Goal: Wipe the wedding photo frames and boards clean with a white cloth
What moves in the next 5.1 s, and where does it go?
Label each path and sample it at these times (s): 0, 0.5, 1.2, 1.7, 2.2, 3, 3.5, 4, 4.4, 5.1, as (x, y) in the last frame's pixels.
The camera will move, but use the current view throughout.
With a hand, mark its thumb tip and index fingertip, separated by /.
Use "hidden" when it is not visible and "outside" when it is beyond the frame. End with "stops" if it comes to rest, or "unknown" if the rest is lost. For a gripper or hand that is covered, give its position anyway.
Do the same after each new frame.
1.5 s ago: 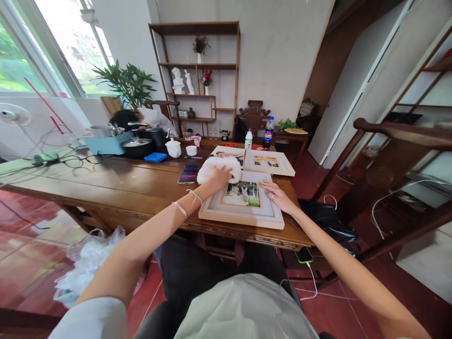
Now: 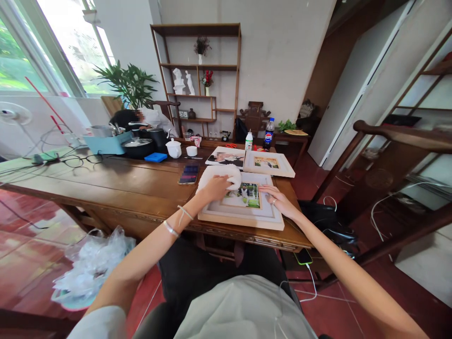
white cloth: (220, 178) (217, 192) (220, 202) (224, 174) (233, 197) (248, 174) (222, 175) (247, 204) (236, 202) (220, 168)
left hand: (228, 189)/(230, 187) (226, 204)/(232, 200) (230, 219)/(230, 217) (230, 186)/(237, 181) (242, 214)/(250, 210) (247, 186)/(259, 186) (225, 188)/(236, 187) (260, 224)/(265, 220) (244, 222)/(251, 218) (224, 180)/(230, 175)

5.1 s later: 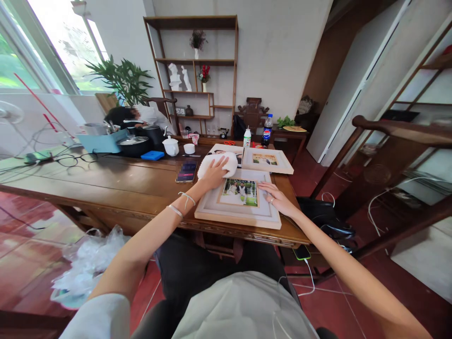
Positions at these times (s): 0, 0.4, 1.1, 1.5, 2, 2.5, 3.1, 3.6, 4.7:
white cloth: (218, 166) (214, 185) (214, 168) (219, 192) (221, 171) (220, 197) (223, 176) (234, 200) (240, 172)
left hand: (221, 178)/(228, 173) (219, 201)/(228, 198) (218, 176)/(225, 173) (227, 210)/(232, 206) (232, 187)/(231, 182) (237, 212)/(234, 212) (236, 185)/(240, 180) (247, 215)/(248, 217) (246, 181)/(251, 181)

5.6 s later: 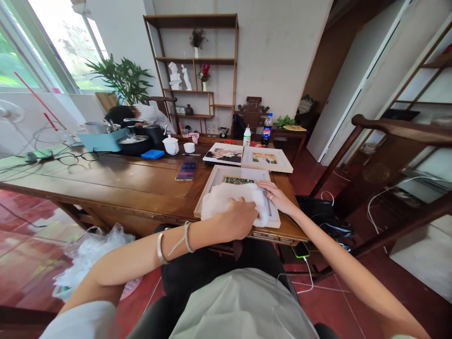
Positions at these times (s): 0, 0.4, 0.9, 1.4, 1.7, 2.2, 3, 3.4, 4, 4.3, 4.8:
white cloth: (235, 202) (214, 163) (219, 172) (213, 188) (218, 166) (212, 202) (215, 186) (213, 193) (218, 179) (218, 203) (222, 169)
left hand: (245, 220)/(249, 220) (210, 170)/(219, 170) (220, 184)/(230, 183) (215, 202)/(226, 198) (223, 179)/(229, 175) (223, 219)/(231, 215) (227, 201)/(230, 199) (230, 208)/(230, 200) (231, 191)/(233, 189) (233, 223)/(235, 219) (228, 181)/(235, 176)

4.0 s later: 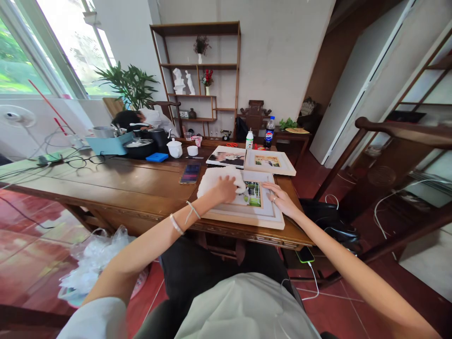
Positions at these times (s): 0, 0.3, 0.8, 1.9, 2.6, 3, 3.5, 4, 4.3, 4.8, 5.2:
white cloth: (221, 182) (221, 206) (225, 172) (233, 176) (242, 204) (246, 196) (243, 200) (250, 182) (254, 173) (228, 169) (218, 201)
left hand: (234, 194)/(236, 192) (236, 226)/(238, 222) (231, 184)/(237, 179) (239, 190)/(247, 185) (255, 219)/(254, 221) (259, 214)/(261, 212) (252, 219)/(257, 217) unknown

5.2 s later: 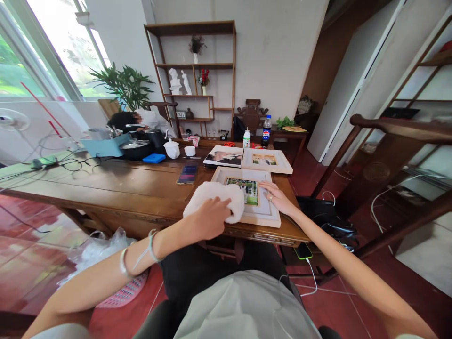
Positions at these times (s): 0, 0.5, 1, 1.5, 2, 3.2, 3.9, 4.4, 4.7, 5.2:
white cloth: (215, 201) (214, 166) (217, 194) (221, 171) (216, 193) (227, 205) (236, 186) (242, 196) (236, 182) (247, 205)
left hand: (220, 219)/(228, 219) (213, 177)/(223, 173) (226, 210)/(229, 211) (231, 181)/(231, 177) (227, 208)/(230, 202) (249, 222)/(241, 222) (251, 204)/(250, 207) (263, 212)/(258, 209) (253, 195)/(252, 192) (267, 224)/(264, 221)

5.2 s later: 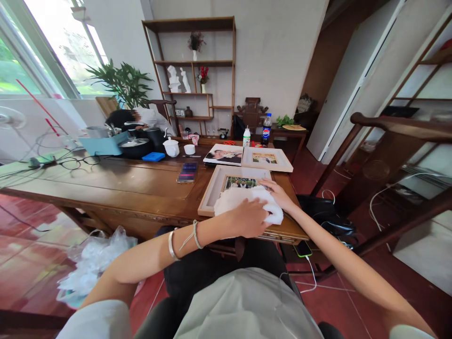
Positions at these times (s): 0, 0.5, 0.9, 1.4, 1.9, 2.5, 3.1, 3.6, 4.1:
white cloth: (248, 203) (247, 197) (234, 195) (235, 158) (250, 170) (220, 170) (219, 200) (228, 171) hidden
left hand: (268, 222)/(264, 220) (259, 215)/(266, 209) (241, 212)/(248, 212) (233, 173)/(242, 170) (246, 177)/(251, 181) (228, 182)/(230, 179) (232, 218)/(235, 213) (245, 183)/(244, 179) unknown
right hand: (265, 191)/(256, 184) (264, 192)/(257, 186) (267, 192)/(256, 183) (266, 191)/(256, 184) (267, 192)/(256, 184) (266, 192)/(257, 183) (267, 192)/(257, 183) (265, 190)/(258, 181) (270, 185)/(268, 173)

